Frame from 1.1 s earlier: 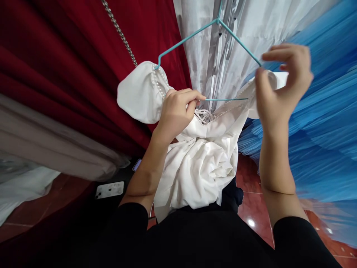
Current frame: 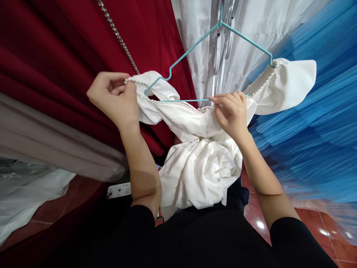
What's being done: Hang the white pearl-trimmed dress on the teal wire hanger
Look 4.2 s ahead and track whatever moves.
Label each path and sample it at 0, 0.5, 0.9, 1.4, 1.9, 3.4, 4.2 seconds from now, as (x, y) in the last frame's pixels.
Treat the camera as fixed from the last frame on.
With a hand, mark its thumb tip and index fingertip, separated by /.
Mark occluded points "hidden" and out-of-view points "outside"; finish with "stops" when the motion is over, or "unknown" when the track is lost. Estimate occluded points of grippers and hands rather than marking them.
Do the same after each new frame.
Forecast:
teal wire hanger: (216, 100) (212, 98) (214, 99) (204, 100) (212, 100) (224, 98) (219, 100)
left hand: (134, 81)/(131, 76) (199, 115)/(201, 117) (199, 103)/(203, 101) (193, 102)/(196, 104) (200, 105)/(203, 106) (167, 51)/(160, 49) (206, 105)/(218, 105)
right hand: (217, 105)/(208, 102) (212, 107)/(203, 100) (239, 90)/(238, 77) (281, 71)/(278, 68) (252, 112)/(252, 112) (227, 105)/(228, 106) (299, 80)/(302, 86)

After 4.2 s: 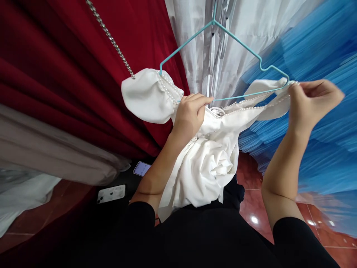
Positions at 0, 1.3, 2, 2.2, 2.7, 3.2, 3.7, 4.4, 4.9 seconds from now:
white pearl-trimmed dress: (204, 149) (200, 150) (200, 152) (201, 154) (201, 152) (201, 152) (200, 152) (199, 155) (196, 155)
teal wire hanger: (214, 100) (211, 101) (204, 99) (203, 98) (209, 97) (205, 98) (213, 97) (214, 99) (218, 99)
left hand: (202, 104)/(214, 104) (147, 71)/(146, 63) (186, 112)/(190, 114) (190, 100)/(193, 102) (188, 103)/(194, 102) (186, 108)/(190, 110) (189, 113)/(192, 115) (187, 119)/(186, 122) (121, 67)/(118, 79)
right hand: (289, 81)/(292, 87) (213, 107)/(205, 102) (210, 107)/(202, 99) (210, 110)/(202, 100) (246, 83)/(255, 66) (275, 74)/(283, 73) (267, 105)/(267, 104) (217, 105)/(215, 106) (219, 108)/(217, 108)

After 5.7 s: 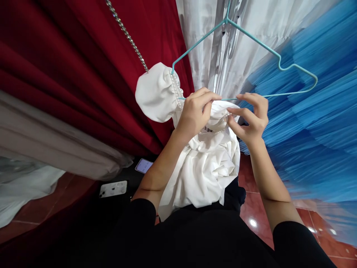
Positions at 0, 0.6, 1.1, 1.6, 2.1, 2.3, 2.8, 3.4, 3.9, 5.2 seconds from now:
teal wire hanger: (229, 99) (223, 101) (219, 102) (220, 101) (221, 97) (219, 99) (210, 100) (219, 98) (214, 98) (220, 99)
left hand: (208, 101)/(222, 104) (206, 103)/(219, 105) (205, 102)/(217, 103) (206, 103)/(219, 105) (185, 83)/(187, 72) (168, 72)/(165, 62) (162, 93)/(162, 88) (202, 100)/(211, 99) (198, 101)/(205, 100) (199, 106)/(210, 104)
right hand: (230, 115)/(229, 113) (318, 70)/(327, 68) (257, 81)/(260, 76) (261, 83)/(265, 71) (216, 106)/(209, 98) (216, 107)/(209, 100) (215, 107)/(205, 100) (215, 109)/(208, 102) (263, 76)/(272, 68) (225, 104)/(222, 104)

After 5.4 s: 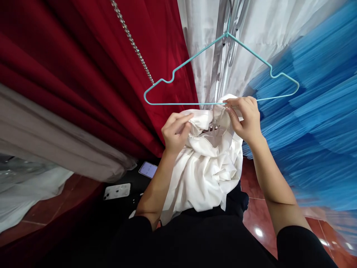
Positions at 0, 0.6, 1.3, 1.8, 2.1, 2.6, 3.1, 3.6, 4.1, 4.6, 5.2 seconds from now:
teal wire hanger: (221, 103) (226, 105) (228, 105) (219, 107) (219, 106) (219, 106) (219, 104) (218, 103) (221, 102) (209, 102) (206, 102)
left hand: (187, 119)/(193, 116) (150, 58)/(142, 74) (215, 109)/(227, 109) (208, 110)/(220, 112) (209, 109)/(220, 111) (208, 105)/(218, 106) (151, 76)/(154, 67) (198, 117)/(203, 118) (203, 108)/(208, 106) (194, 107)/(201, 106) (189, 106)/(199, 104)
right hand: (229, 109)/(225, 109) (231, 110)/(227, 110) (230, 117)/(230, 115) (309, 78)/(307, 87) (274, 73)/(271, 77) (217, 114)/(214, 101) (224, 110)/(216, 105) (222, 110)/(213, 104) (251, 92)/(258, 75) (267, 88)/(266, 83) (281, 106)/(282, 104)

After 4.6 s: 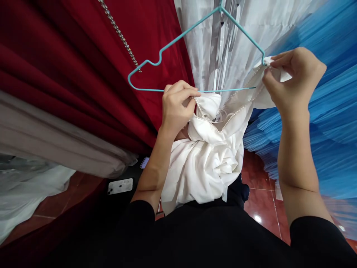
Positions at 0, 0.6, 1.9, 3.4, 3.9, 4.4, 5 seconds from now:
teal wire hanger: (208, 92) (204, 91) (227, 95) (220, 96) (218, 94) (220, 95) (213, 93)
left hand: (191, 98)/(199, 97) (186, 97)/(197, 95) (132, 76)/(122, 82) (207, 99)/(218, 100) (209, 98)/(219, 100) (163, 72)/(164, 66) (159, 100)/(157, 100)
right hand: (271, 73)/(270, 67) (285, 94)/(287, 91) (228, 101)/(228, 102) (293, 59)/(300, 56) (219, 102)/(215, 92) (220, 102)/(213, 97) (215, 104)/(206, 93)

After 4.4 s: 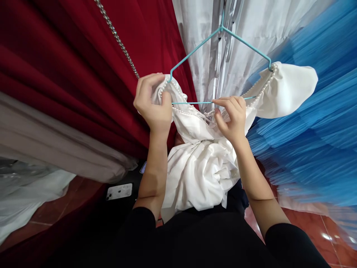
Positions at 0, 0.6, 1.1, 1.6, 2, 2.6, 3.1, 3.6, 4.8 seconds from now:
white pearl-trimmed dress: (204, 152) (204, 153) (209, 156) (204, 154) (205, 153) (204, 156) (199, 157) (202, 156) (209, 151)
teal wire hanger: (218, 102) (211, 101) (216, 100) (199, 99) (209, 98) (221, 100) (225, 102) (225, 103) (217, 104)
left hand: (164, 82)/(165, 76) (160, 107)/(158, 107) (200, 103)/(205, 101) (189, 104)/(196, 104) (196, 103)/(202, 102) (191, 117)/(197, 113) (131, 80)/(123, 85) (175, 64)/(165, 66) (204, 107)/(216, 107)
right hand: (218, 109)/(211, 104) (213, 111)/(204, 100) (229, 104)/(226, 91) (268, 72)/(267, 71) (253, 114)/(251, 112) (224, 103)/(220, 101) (227, 104)/(223, 104) (227, 105)/(224, 105) (294, 68)/(297, 66)

